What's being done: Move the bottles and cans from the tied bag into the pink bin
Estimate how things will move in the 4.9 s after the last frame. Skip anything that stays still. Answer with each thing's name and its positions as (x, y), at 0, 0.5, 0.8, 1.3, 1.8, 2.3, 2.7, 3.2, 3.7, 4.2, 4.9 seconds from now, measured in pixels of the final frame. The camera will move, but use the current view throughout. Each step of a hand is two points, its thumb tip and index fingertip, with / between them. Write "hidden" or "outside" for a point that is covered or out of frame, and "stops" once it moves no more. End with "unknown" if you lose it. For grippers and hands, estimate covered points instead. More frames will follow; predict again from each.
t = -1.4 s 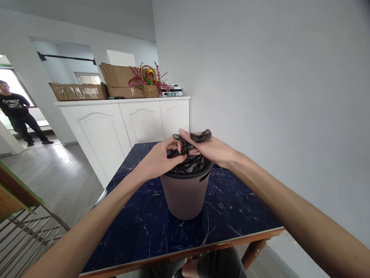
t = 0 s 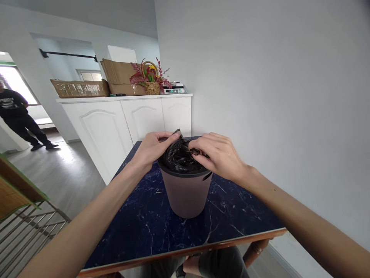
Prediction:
filled black trash bag: (182, 158) (186, 158) (188, 159) (187, 161) (177, 163) (189, 139) (282, 113) (257, 172) (254, 177) (245, 176) (245, 176)
left hand: (183, 134)/(181, 141) (178, 124)/(172, 135) (179, 124)/(172, 133) (170, 137)/(163, 144) (170, 132)/(167, 141) (143, 152)/(146, 160) (143, 178)/(143, 184) (145, 185)/(144, 191) (148, 187)/(146, 192) (153, 192)/(152, 197) (160, 205)/(157, 206)
right hand: (195, 150)/(190, 153) (209, 154)/(203, 149) (206, 143)/(210, 150) (208, 147)/(217, 162) (173, 164)/(188, 167) (201, 102)/(201, 113) (310, 77)/(313, 88) (263, 154)/(261, 154) (222, 174)/(221, 174) (215, 210)/(210, 208) (212, 201)/(209, 205)

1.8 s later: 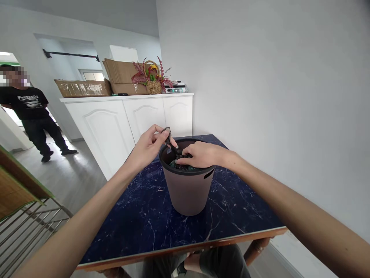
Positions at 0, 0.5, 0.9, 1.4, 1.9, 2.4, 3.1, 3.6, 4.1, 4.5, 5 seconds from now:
filled black trash bag: (179, 161) (192, 137) (284, 112) (258, 170) (256, 176) (251, 177) stops
left hand: (172, 130)/(169, 139) (145, 150)/(148, 158) (146, 176)/(145, 181) (148, 183)/(147, 188) (150, 185)/(148, 190) (155, 190)/(154, 194) (161, 203)/(159, 203) stops
right hand: (175, 162)/(189, 165) (203, 101)/(202, 112) (312, 76)/(315, 87) (264, 153)/(262, 153) (223, 173)/(222, 173) (215, 207)/(211, 206) (213, 199)/(210, 203) (213, 199)/(211, 203) (214, 199)/(211, 203) (214, 200)/(211, 203) (212, 205)/(208, 208)

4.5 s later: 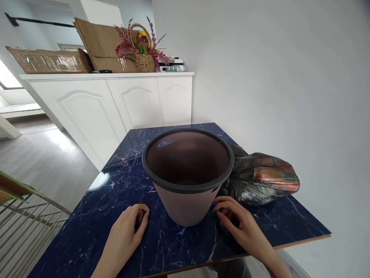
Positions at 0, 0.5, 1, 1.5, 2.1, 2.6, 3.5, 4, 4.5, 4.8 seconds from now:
empty black bin liner: (239, 151) (239, 151) (239, 151) (239, 151) (234, 154) (232, 154) (262, 187) (243, 255) outside hidden
left hand: (149, 214)/(148, 212) (149, 215)/(148, 213) (148, 215)/(148, 214) (148, 216)/(147, 215) (145, 218)/(147, 219) (145, 218)/(146, 219) (167, 269)/(165, 265) outside outside/(153, 272) unknown
right hand: (219, 211)/(214, 213) (216, 217)/(211, 218) (213, 223)/(208, 224) (214, 220)/(205, 214) (210, 162)/(207, 159) (203, 163)/(203, 157) outside unknown

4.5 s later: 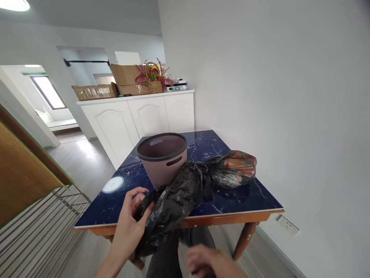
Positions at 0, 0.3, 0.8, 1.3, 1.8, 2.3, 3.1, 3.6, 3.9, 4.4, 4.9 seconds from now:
empty black bin liner: (171, 205) (139, 219) (138, 236) (119, 257) (106, 268) (99, 273) outside outside outside (77, 226) (107, 198)
left hand: (156, 199)/(147, 191) (140, 206)/(132, 193) (141, 220)/(138, 203) (129, 241)/(130, 221) (123, 240)/(121, 252) (105, 224)/(106, 256) outside/(32, 203) outside/(24, 235) unknown

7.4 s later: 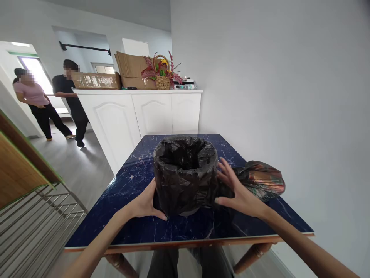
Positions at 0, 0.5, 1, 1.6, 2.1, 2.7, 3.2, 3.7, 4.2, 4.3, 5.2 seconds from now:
pink bin with dark rim: (186, 181) (180, 168) (213, 147) (233, 147) (236, 144) stops
empty black bin liner: (186, 173) (180, 162) (214, 141) (235, 139) (238, 139) stops
right hand: (215, 196)/(222, 158) (183, 164)/(184, 159) (211, 137)/(213, 133) (221, 149)/(218, 139) (187, 205)/(186, 205) (190, 203)/(190, 206) (190, 203)/(191, 206) (192, 202)/(192, 205) (193, 200)/(192, 204) stops

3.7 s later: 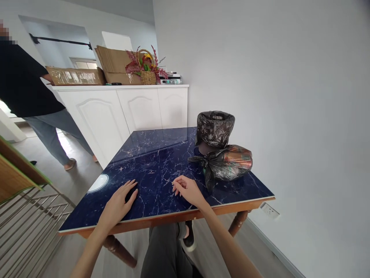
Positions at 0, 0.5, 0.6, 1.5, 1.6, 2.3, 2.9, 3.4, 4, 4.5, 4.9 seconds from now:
filled black trash bag: (229, 163) (229, 163) (229, 163) (229, 163) (229, 163) (229, 163) (231, 158) (226, 160) (183, 168) (179, 171) (181, 171)
left hand: (138, 191)/(138, 183) (139, 190)/(138, 181) (139, 190)/(138, 181) (137, 191)/(137, 182) (136, 192)/(137, 182) (137, 191)/(137, 182) (137, 190)/(136, 182) (137, 190)/(136, 183) (165, 192)/(166, 181) (162, 190)/(160, 188) (165, 189)/(168, 187)
right hand: (173, 182)/(174, 186) (174, 181)/(174, 185) (174, 181)/(174, 184) (174, 180)/(173, 184) (174, 181)/(173, 184) (177, 179)/(174, 181) (209, 168)/(211, 162) (210, 176)/(210, 174) (180, 196)/(180, 194) (179, 202)/(181, 198) (178, 198)/(177, 191)

